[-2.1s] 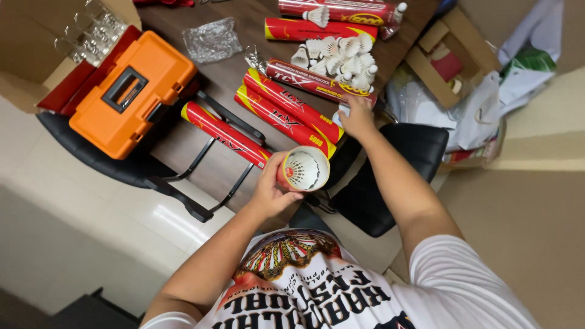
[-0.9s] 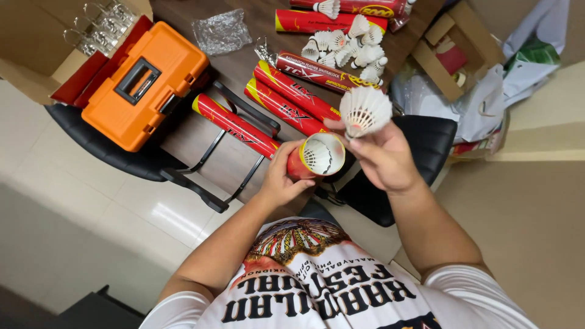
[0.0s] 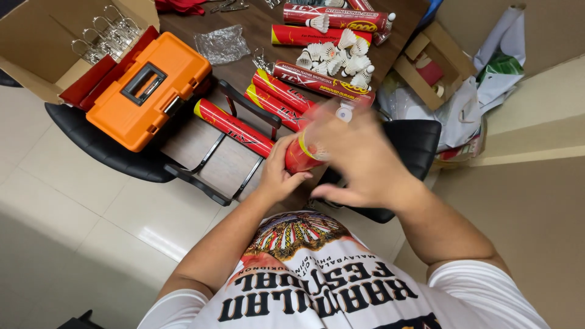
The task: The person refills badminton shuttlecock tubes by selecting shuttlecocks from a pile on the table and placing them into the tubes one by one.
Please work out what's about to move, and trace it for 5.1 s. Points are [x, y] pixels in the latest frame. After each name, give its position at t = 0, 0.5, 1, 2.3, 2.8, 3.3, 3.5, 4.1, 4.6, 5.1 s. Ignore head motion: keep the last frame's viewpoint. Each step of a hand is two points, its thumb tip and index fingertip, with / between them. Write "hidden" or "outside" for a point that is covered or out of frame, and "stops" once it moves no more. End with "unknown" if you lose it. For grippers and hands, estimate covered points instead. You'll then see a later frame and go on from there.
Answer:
red and yellow shuttlecock tube: [302, 153] [308, 155] [317, 158] [299, 134] [288, 140] [286, 146] [292, 142] [291, 145] [297, 152] [308, 146]
white feather shuttlecock: [317, 143] [326, 142] [350, 122] [316, 113] hidden hidden hidden hidden hidden hidden
white feather shuttlecock: [360, 80] [360, 80] [365, 77] [336, 94] [297, 127] [304, 131] [306, 132] [299, 135] [309, 139] [320, 130]
left hand: [313, 175]/[296, 135] [314, 178]/[298, 139] [325, 178]/[305, 141] [306, 155]/[287, 124] [294, 161]/[276, 126] [292, 163]/[280, 128] [298, 164]/[282, 129] [298, 166]/[281, 132] [306, 171]/[287, 138] [318, 164]/[297, 133]
right hand: [317, 192]/[314, 128] [339, 115]/[339, 98] [359, 98]/[361, 91] [354, 111]/[369, 102] [314, 140]/[318, 122] [283, 164]/[276, 115] [293, 155]/[288, 103] [354, 121]/[359, 113] [339, 103]/[348, 88] [342, 78]/[347, 72]

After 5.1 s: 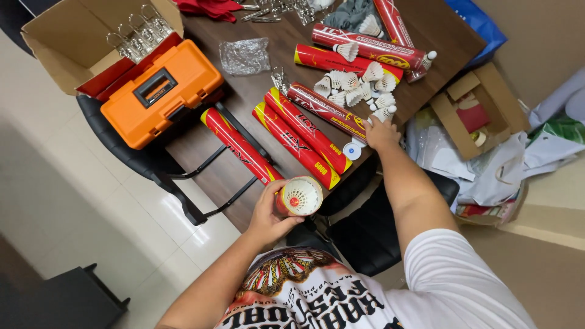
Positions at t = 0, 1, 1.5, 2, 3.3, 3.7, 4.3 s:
red and yellow shuttlecock tube: [295, 199] [291, 198] [282, 182] [286, 185] [404, 204] [401, 190] [360, 203]
white feather shuttlecock: [381, 114] [356, 125] [295, 182] [295, 184] [421, 202] [414, 185] [368, 202]
white feather shuttlecock: hidden [393, 114] [393, 114] [393, 114] [393, 114] [387, 125] [399, 136]
left hand: [302, 219]/[287, 184] [296, 220]/[286, 183] [287, 203]/[278, 168] [285, 206]/[281, 168] [402, 226]/[405, 188] [406, 213]/[401, 176] [366, 229]/[361, 188]
right hand: [364, 122]/[371, 116] [364, 137]/[368, 131] [316, 199]/[307, 190] [293, 220]/[311, 192] [409, 165]/[417, 155] [392, 134]/[397, 123] [409, 139]/[415, 133]

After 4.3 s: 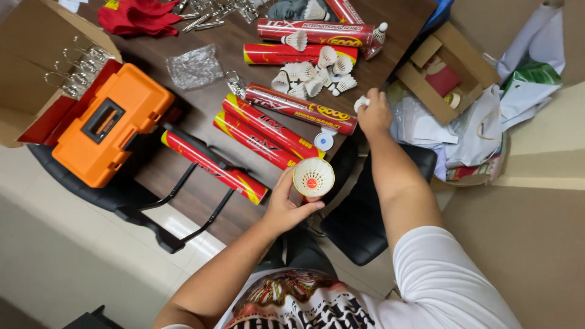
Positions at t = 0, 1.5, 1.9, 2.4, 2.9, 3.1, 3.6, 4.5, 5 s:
red and yellow shuttlecock tube: [310, 181] [245, 200] [222, 197] [208, 204] [207, 212] [209, 203] [224, 198] [287, 164] [295, 165]
white feather shuttlecock: [314, 177] [247, 194] [226, 188] hidden hidden hidden hidden hidden hidden
white feather shuttlecock: [362, 104] [303, 144] [274, 152] [242, 167] [238, 169] [237, 170] [246, 171] [295, 160] [302, 166]
left hand: [322, 205]/[307, 166] [260, 216]/[234, 186] [236, 214]/[210, 185] [223, 220]/[196, 189] [224, 215]/[203, 184] [225, 222]/[203, 188] [236, 219]/[215, 187] [299, 185]/[281, 152] [309, 186]/[289, 153]
right hand: [364, 105]/[368, 96] [285, 173]/[288, 143] [224, 206]/[235, 161] [177, 260]/[158, 205] [183, 260]/[149, 225] [186, 262]/[164, 216] [262, 211]/[283, 169] [309, 109]/[309, 93] [297, 95]/[299, 86]

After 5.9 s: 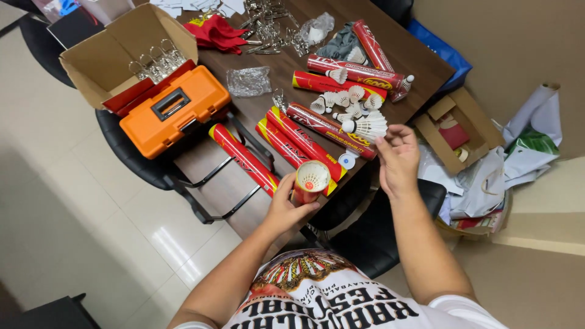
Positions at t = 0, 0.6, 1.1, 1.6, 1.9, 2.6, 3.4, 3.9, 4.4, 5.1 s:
red and yellow shuttlecock tube: [309, 185] [290, 187] [283, 193] [295, 188] [303, 189] [333, 188] [343, 184] [320, 185] [283, 193] [279, 203]
white feather shuttlecock: [367, 126] [289, 185] [295, 183] [299, 183] [306, 183] [337, 180] [348, 176] [324, 178] hidden hidden
white feather shuttlecock: hidden [350, 110] [350, 110] [350, 110] [350, 110] [350, 110] [352, 116] [362, 120] [283, 189] [289, 190]
left hand: [317, 206]/[306, 173] [301, 208]/[287, 176] [294, 207]/[284, 174] [302, 209]/[291, 176] [309, 210]/[300, 178] [338, 205]/[328, 172] [351, 201]/[339, 171] [328, 205]/[317, 174] [295, 210]/[283, 179] [293, 213]/[280, 182]
right hand: [379, 139]/[391, 129] [306, 201]/[291, 191] [282, 225]/[263, 178] [329, 169]/[328, 146] [335, 191]/[335, 176] [353, 150]/[348, 146] [345, 126]/[344, 121] [371, 128]/[379, 121] [309, 198]/[300, 186] [274, 224]/[263, 180]

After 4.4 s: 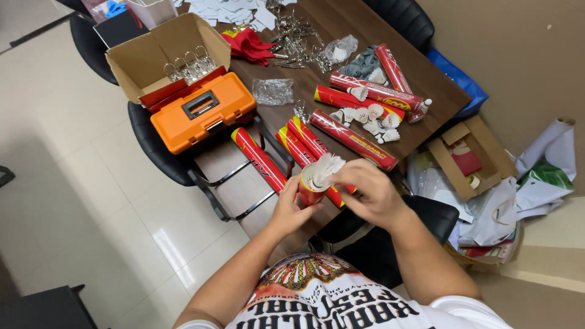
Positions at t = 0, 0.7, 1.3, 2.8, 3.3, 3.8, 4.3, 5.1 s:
red and yellow shuttlecock tube: [311, 188] [307, 198] [317, 191] [378, 193] [379, 190] [365, 182] [329, 182] [307, 186]
white feather shuttlecock: [322, 172] [323, 179] [323, 184] [403, 180] [403, 176] [379, 171] hidden hidden
white feather shuttlecock: [373, 127] [373, 127] [373, 127] [373, 127] [383, 141] [392, 147] [347, 160] [333, 172]
left hand: [321, 206]/[312, 174] [320, 209]/[309, 177] [325, 212]/[315, 178] [377, 210]/[376, 178] [378, 206]/[379, 176] [370, 202]/[363, 172] [339, 201]/[327, 166] [318, 205]/[305, 174]
right hand: [342, 189]/[335, 173] [306, 211]/[300, 165] [330, 206]/[332, 159] [390, 148]/[392, 140] [383, 145]/[384, 138] [399, 156]/[408, 155] [365, 178]/[365, 173] [300, 213]/[295, 160]

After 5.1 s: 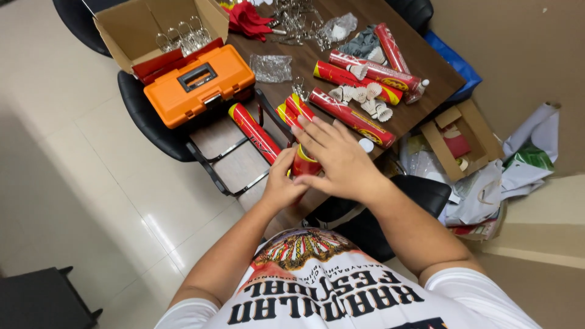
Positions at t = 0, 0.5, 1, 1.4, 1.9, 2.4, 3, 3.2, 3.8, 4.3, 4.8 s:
red and yellow shuttlecock tube: [305, 162] [319, 163] [340, 167] [362, 160] [370, 156] [368, 155] [351, 158] [338, 158] [309, 162] [298, 161] [316, 162]
white feather shuttlecock: [334, 147] [326, 154] [347, 159] [373, 148] [382, 145] [379, 145] [361, 149] hidden hidden hidden hidden
white feather shuttlecock: [373, 90] [373, 90] [373, 90] [373, 90] [383, 102] [405, 88] [386, 115] [367, 129] [318, 150] [303, 153] [321, 155]
left hand: [316, 181]/[304, 149] [327, 185]/[316, 151] [347, 186]/[337, 155] [368, 180]/[356, 150] [377, 175]/[366, 146] [373, 175]/[363, 144] [357, 179]/[346, 147] [346, 178]/[334, 147] [318, 184]/[304, 153] [307, 183]/[295, 152] [322, 181]/[312, 151]
right hand: [300, 186]/[298, 131] [334, 180]/[347, 129] [357, 191]/[356, 165] [369, 151]/[369, 136] [372, 122]/[376, 110] [393, 110]/[398, 97] [396, 135]/[410, 122] [379, 146]/[389, 134] [363, 145]/[387, 105] [311, 167]/[314, 121] [342, 177]/[343, 149]

